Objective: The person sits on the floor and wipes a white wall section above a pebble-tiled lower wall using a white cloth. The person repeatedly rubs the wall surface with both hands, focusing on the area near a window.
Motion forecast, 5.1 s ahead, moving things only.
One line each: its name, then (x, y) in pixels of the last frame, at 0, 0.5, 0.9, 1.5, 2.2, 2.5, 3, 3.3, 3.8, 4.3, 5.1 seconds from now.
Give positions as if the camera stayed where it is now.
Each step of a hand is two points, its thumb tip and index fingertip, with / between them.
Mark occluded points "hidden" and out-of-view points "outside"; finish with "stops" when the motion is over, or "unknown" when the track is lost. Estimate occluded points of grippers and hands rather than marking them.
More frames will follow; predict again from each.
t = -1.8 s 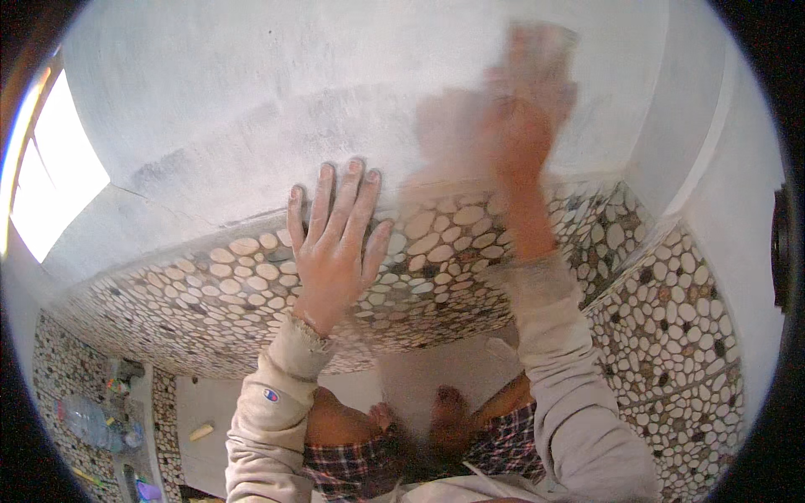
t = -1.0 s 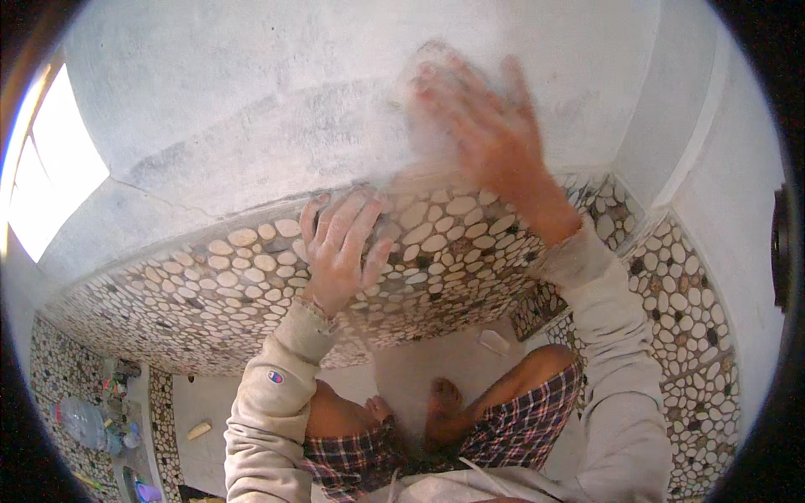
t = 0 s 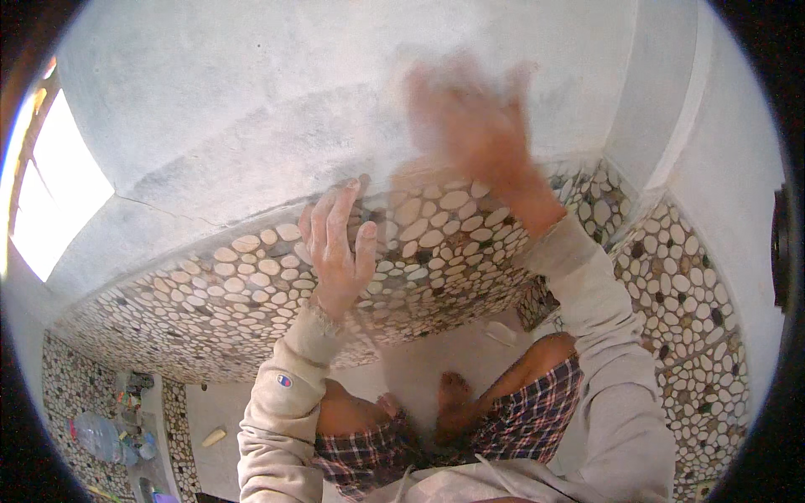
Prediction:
folded white sanding cloth: (434, 86) (427, 77) (364, 115) (364, 116) (408, 85) (490, 49) (455, 104) (374, 109) (498, 43) (370, 143) (589, 54)
left hand: (369, 220)/(348, 184) (352, 220)/(313, 183) (355, 221)/(309, 185) (359, 221)/(317, 188) (368, 222)/(324, 188) (387, 220)/(339, 186) (383, 225)/(336, 192) (382, 227)/(339, 194) (382, 228)/(342, 196) (376, 227)/(338, 198) (375, 229)/(348, 201)
right hand: (445, 100)/(433, 60) (430, 115)/(418, 77) (403, 122)/(370, 85) (421, 78)/(405, 37) (432, 111)/(416, 73) (472, 84)/(457, 45) (459, 119)/(449, 79) (420, 127)/(408, 89) (463, 94)/(461, 53) (450, 109)/(442, 65) (540, 97)/(549, 63)

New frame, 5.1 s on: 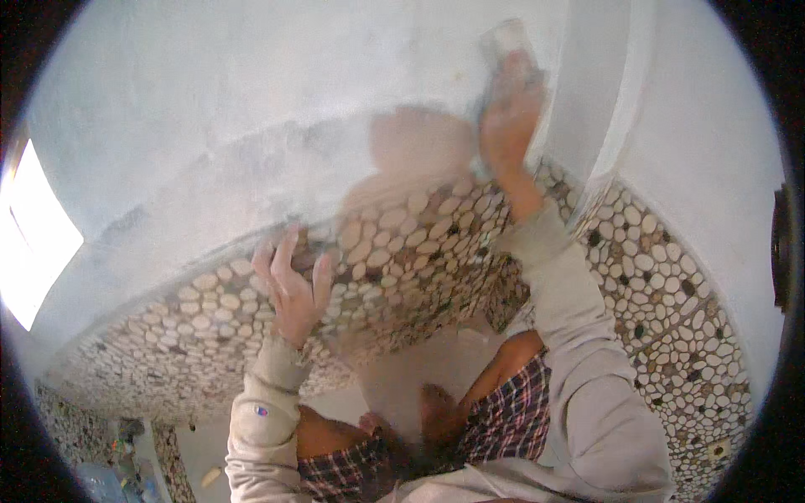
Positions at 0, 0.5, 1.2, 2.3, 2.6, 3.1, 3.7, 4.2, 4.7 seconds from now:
folded white sanding cloth: (509, 53) (408, 139) (576, 80) (565, 111) (581, 74) (584, 96) (595, 122) (627, 81) (630, 49)
left hand: (318, 257)/(288, 233) (305, 253)/(284, 231) (472, 158)/(466, 148) (475, 147)/(466, 141) (480, 149)/(473, 141) (480, 147)/(472, 143) (488, 151)/(481, 146) stops
right hand: (465, 104)/(470, 69) (452, 143)/(429, 122) (584, 106)/(562, 82) (585, 117)/(555, 94) (591, 96)/(566, 76) (608, 100)/(579, 83) (621, 123)/(591, 107) (622, 119)/(602, 99) (630, 104)/(612, 85)

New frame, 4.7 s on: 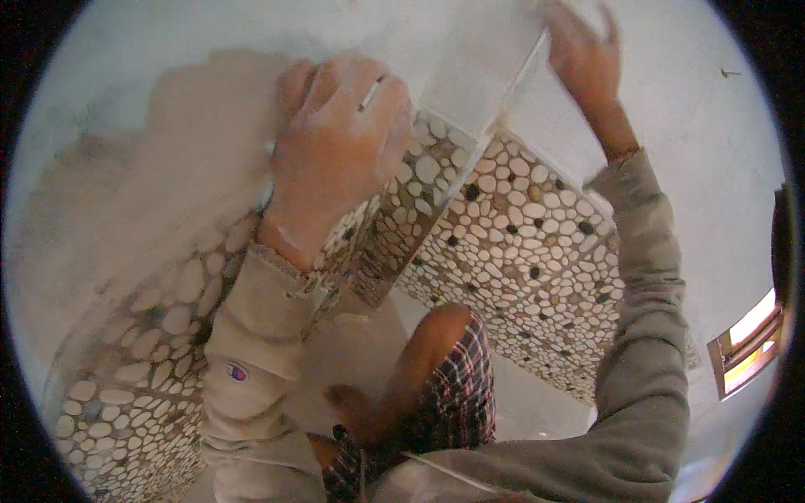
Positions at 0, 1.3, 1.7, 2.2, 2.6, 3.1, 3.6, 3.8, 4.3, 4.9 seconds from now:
folded white sanding cloth: (553, 15) outside (479, 37) (463, 65) (497, 12) (476, 40) (467, 58) (444, 93) (512, 109) (498, 81)
left hand: (399, 107)/(391, 99) (405, 108)/(398, 96) (410, 109)/(401, 99) (406, 110)/(407, 79) (402, 117)/(397, 82) (408, 120)/(400, 89) (410, 116)/(407, 86) (413, 95)/(397, 71) (417, 90)/(402, 69) (410, 112)/(400, 85)
right hand: (537, 62)/(520, 43) (515, 6)/outside (499, 54)/(468, 28) (480, 80)/(453, 64) (513, 35)/(488, 8) (487, 59)/(469, 36) (490, 80)/(469, 62) (469, 108)/(443, 96) (539, 119)/(510, 97) (515, 116)/(485, 90)

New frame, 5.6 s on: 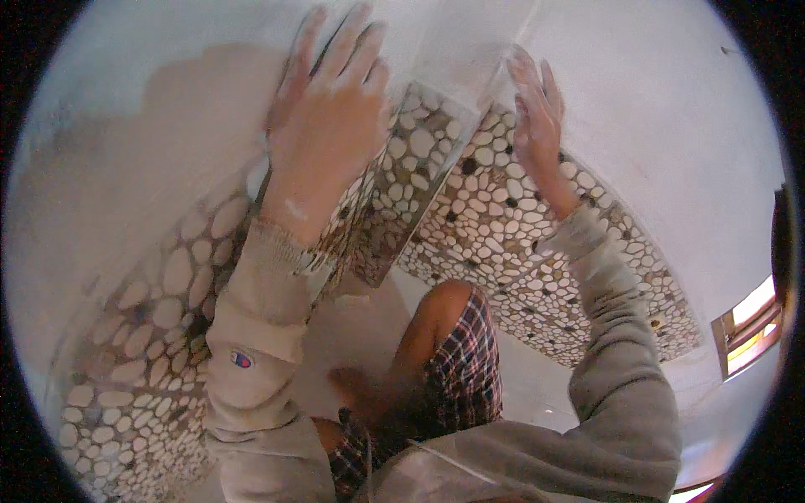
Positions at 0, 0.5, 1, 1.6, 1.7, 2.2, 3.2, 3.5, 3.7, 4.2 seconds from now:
folded white sanding cloth: (513, 69) (519, 23) (493, 35) (488, 39) outside (536, 5) (499, 61) (508, 52) (510, 40) (537, 89)
left hand: (384, 98)/(382, 64) (453, 147)/(448, 95) (428, 149)/(440, 91) (420, 153)/(431, 100) (433, 156)/(441, 103) (441, 157)/(446, 99) (433, 153)/(455, 97) (435, 158)/(450, 96) (436, 160)/(447, 96) (448, 136)/(448, 93)
right hand: (514, 103)/(505, 65) (494, 48)/(514, 30) (479, 53)/(496, 20) (467, 41)/(490, 13) outside outside (489, 73)/(497, 70) (503, 57)/(509, 58) (509, 41)/(515, 42) (516, 107)/(522, 91)

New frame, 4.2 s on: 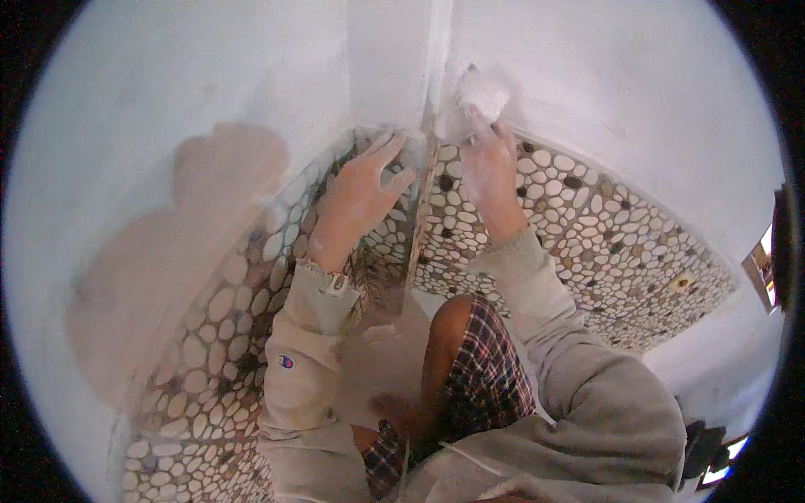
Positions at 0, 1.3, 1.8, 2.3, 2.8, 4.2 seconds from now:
folded white sanding cloth: (482, 96) (471, 48) (460, 54) (470, 37) (470, 30) (485, 20)
left hand: (409, 172)/(399, 130) (403, 180)/(381, 128) (395, 184)/(386, 128) (393, 186)/(389, 131) (390, 185)/(391, 130) (405, 181)/(406, 128)
right hand: (466, 122)/(470, 101) (463, 52)/(482, 51) (455, 54)/(471, 58) (461, 34)/(479, 37) (464, 30)/(482, 38) (486, 18)/(500, 9)

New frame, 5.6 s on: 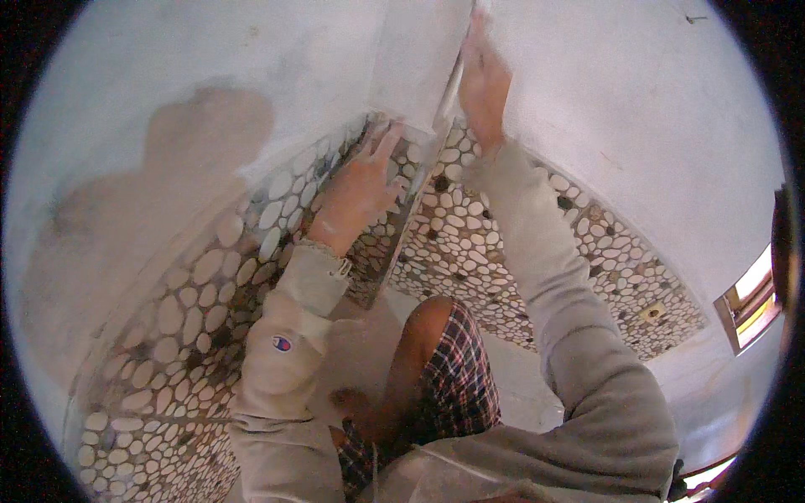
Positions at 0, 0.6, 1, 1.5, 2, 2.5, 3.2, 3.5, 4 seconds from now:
folded white sanding cloth: (473, 38) (455, 107) (450, 119) (366, 95) (303, 138) (292, 148) (439, 110) (396, 102) (398, 82)
left hand: (398, 182)/(396, 124) (391, 179)/(398, 120) (382, 174)/(398, 119) (381, 185)/(393, 151) (380, 208)/(383, 182) (359, 168)/(341, 151) (384, 220)/(389, 173) (389, 211)/(404, 164) (381, 206)/(392, 161)
right hand: (460, 44)/(468, 26) (450, 115)/(454, 97) (463, 144)/(460, 128) (380, 129)/(369, 97) (333, 171)/(310, 150) (309, 183)/(293, 164) (439, 129)/(437, 110) (417, 134)/(399, 119) (430, 99)/(401, 82)

